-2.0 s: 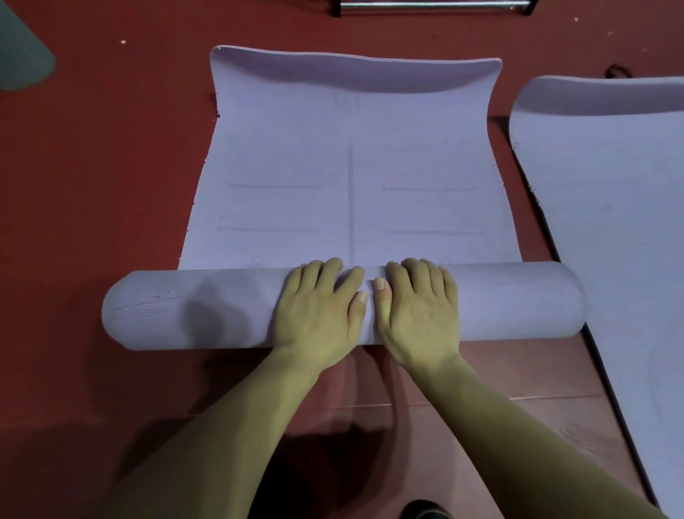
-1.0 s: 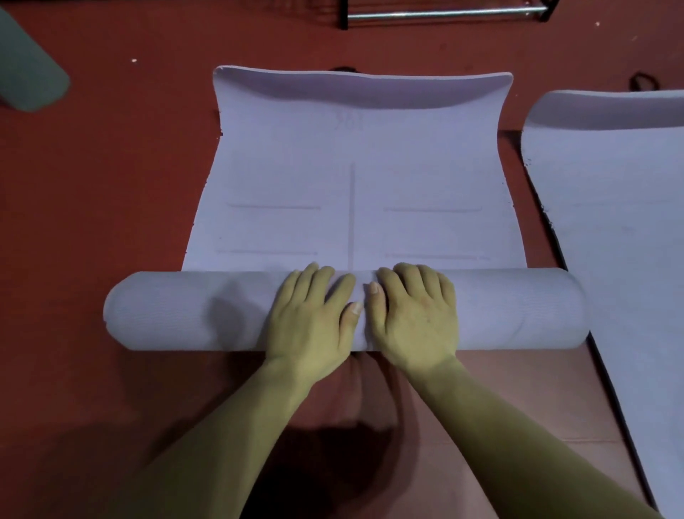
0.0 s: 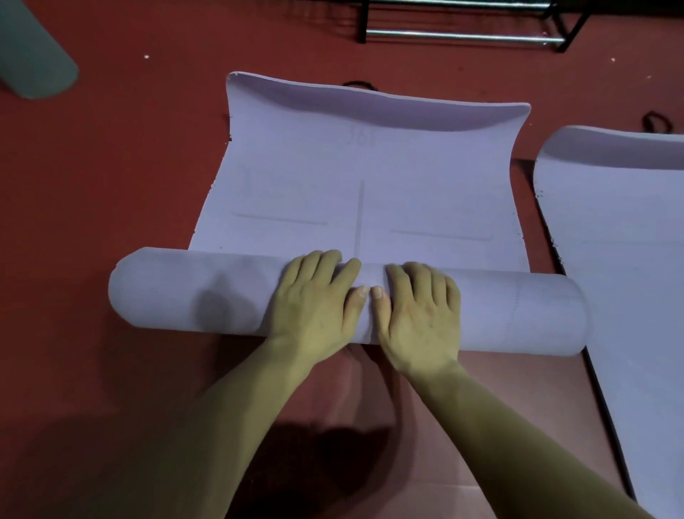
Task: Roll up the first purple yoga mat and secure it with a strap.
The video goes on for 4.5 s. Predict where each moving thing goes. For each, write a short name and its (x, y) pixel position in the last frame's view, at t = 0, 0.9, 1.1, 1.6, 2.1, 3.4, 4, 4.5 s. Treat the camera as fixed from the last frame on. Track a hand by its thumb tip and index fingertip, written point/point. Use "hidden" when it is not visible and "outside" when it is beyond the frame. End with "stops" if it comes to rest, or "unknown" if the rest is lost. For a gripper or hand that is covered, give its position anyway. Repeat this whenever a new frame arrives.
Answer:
purple yoga mat: (358, 259) (370, 221) (371, 211) (368, 199) (356, 188) (351, 149) (350, 140) (355, 133)
left hand: (353, 282)/(343, 265) (357, 224)/(349, 214) (362, 219)/(355, 205) (366, 198)/(360, 197) (369, 192)/(362, 185) (365, 142)/(363, 146) (359, 127)/(354, 138) (359, 116)/(350, 117)
right hand: (386, 284)/(401, 271) (396, 242)/(412, 225) (398, 215)/(410, 209) (397, 213)/(405, 200) (393, 197)/(404, 184) (394, 144)/(403, 145) (391, 124)/(402, 131) (395, 112)/(401, 125)

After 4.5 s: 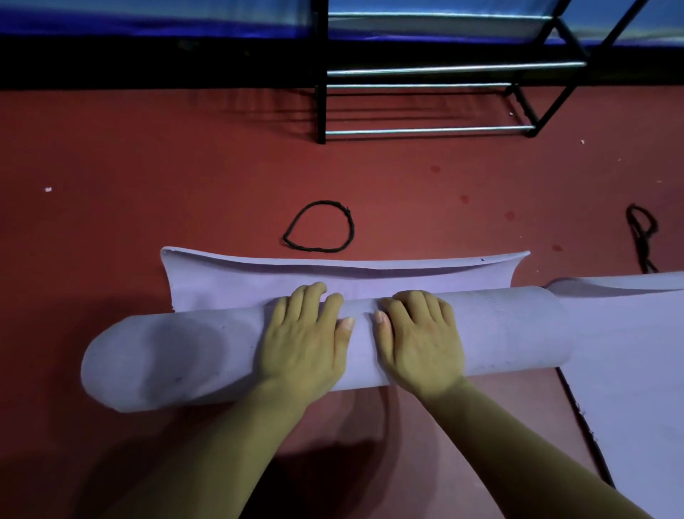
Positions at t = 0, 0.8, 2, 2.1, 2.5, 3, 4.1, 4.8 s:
purple yoga mat: (340, 332) (341, 315) (342, 331) (342, 332) (348, 346) (328, 360) (310, 397) (297, 427)
left hand: (343, 317)/(329, 301) (346, 274)/(336, 245) (350, 300)/(332, 296) (350, 298)/(332, 297) (327, 317)/(298, 312) (295, 330)/(279, 322) (195, 399)/(161, 391) (165, 405)/(105, 403)
right hand: (388, 306)/(394, 307) (368, 275)/(377, 246) (377, 294)/(384, 295) (373, 296)/(382, 298) (369, 325)/(384, 309) (342, 325)/(355, 318) (194, 367)/(210, 342) (158, 388)/(201, 352)

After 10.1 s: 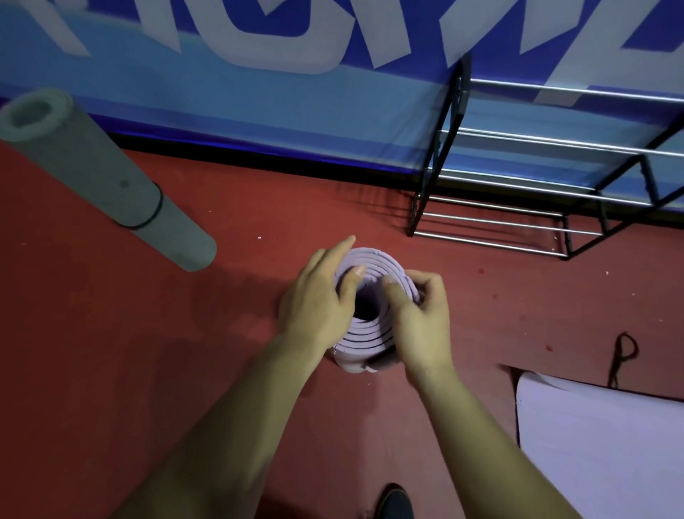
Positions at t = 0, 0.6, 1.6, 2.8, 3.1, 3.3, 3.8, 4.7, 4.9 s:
purple yoga mat: (369, 325) (360, 323) (341, 226) (341, 214) (342, 214) (341, 215) (339, 218) (337, 220) (339, 215)
left hand: (360, 265)/(353, 239) (357, 252)/(354, 245) (318, 139)/(312, 131) (315, 132)/(303, 114) (311, 139)/(298, 115) (309, 137)/(296, 117) (308, 139)/(307, 120) (313, 140)/(306, 118) (315, 125)/(313, 101)
right hand: (387, 276)/(398, 273) (392, 279)/(403, 263) (351, 137)/(361, 127) (350, 134)/(363, 127) (360, 137)/(364, 128) (361, 137)/(365, 134) (345, 125)/(357, 125) (344, 145)/(363, 131) (351, 139)/(375, 129)

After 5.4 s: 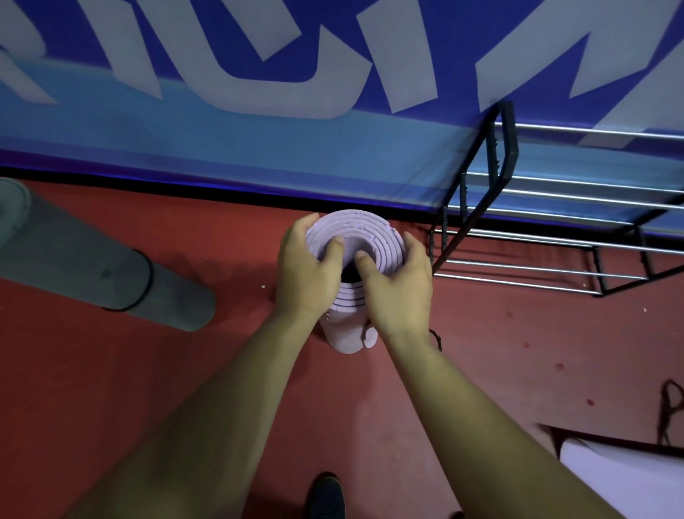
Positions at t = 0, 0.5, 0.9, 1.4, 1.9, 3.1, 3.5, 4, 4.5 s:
black elastic loop strap: (433, 341) (433, 341) (433, 341) (433, 341) (433, 341) (490, 343) (406, 276) (351, 266) (353, 273)
left hand: (338, 237)/(316, 215) (331, 240)/(304, 212) (369, 238)/(354, 206) (502, 292)/(494, 261) (447, 342)/(431, 326) (474, 331)/(458, 337) (357, 243)/(358, 260) (318, 223)/(308, 240) (329, 217)/(313, 243)
right hand: (361, 254)/(399, 232) (358, 243)/(410, 220) (402, 240)/(437, 220) (520, 284)/(533, 267) (472, 353)/(476, 340) (494, 316)/(489, 322) (436, 237)/(423, 254) (373, 221)/(371, 231) (378, 226)/(381, 250)

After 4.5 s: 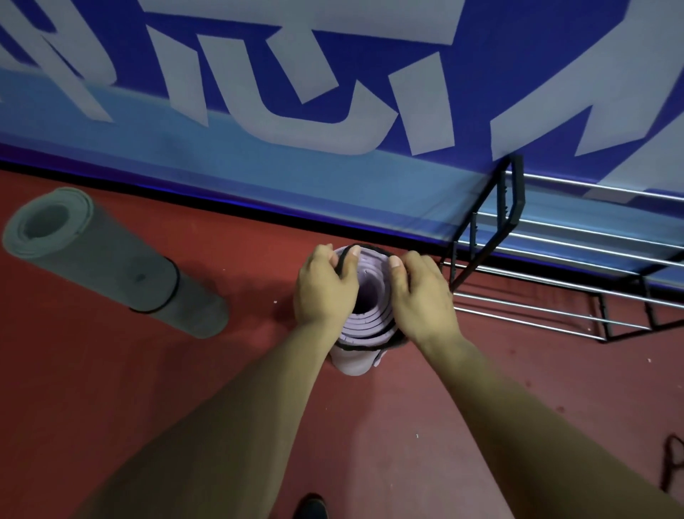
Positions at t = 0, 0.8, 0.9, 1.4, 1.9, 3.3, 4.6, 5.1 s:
left hand: (352, 248)/(336, 269) (353, 244)/(347, 267) (353, 244)/(349, 269) (336, 276)/(325, 253) (319, 271)/(326, 253) (382, 290)/(371, 252) (385, 284)/(384, 250) (367, 255)/(361, 249)
right hand: (395, 260)/(397, 282) (412, 266)/(402, 286) (403, 275)/(392, 274) (405, 277)/(411, 268) (431, 305)/(422, 286) (399, 337)/(406, 324) (385, 288)/(408, 262) (387, 294)/(409, 265)

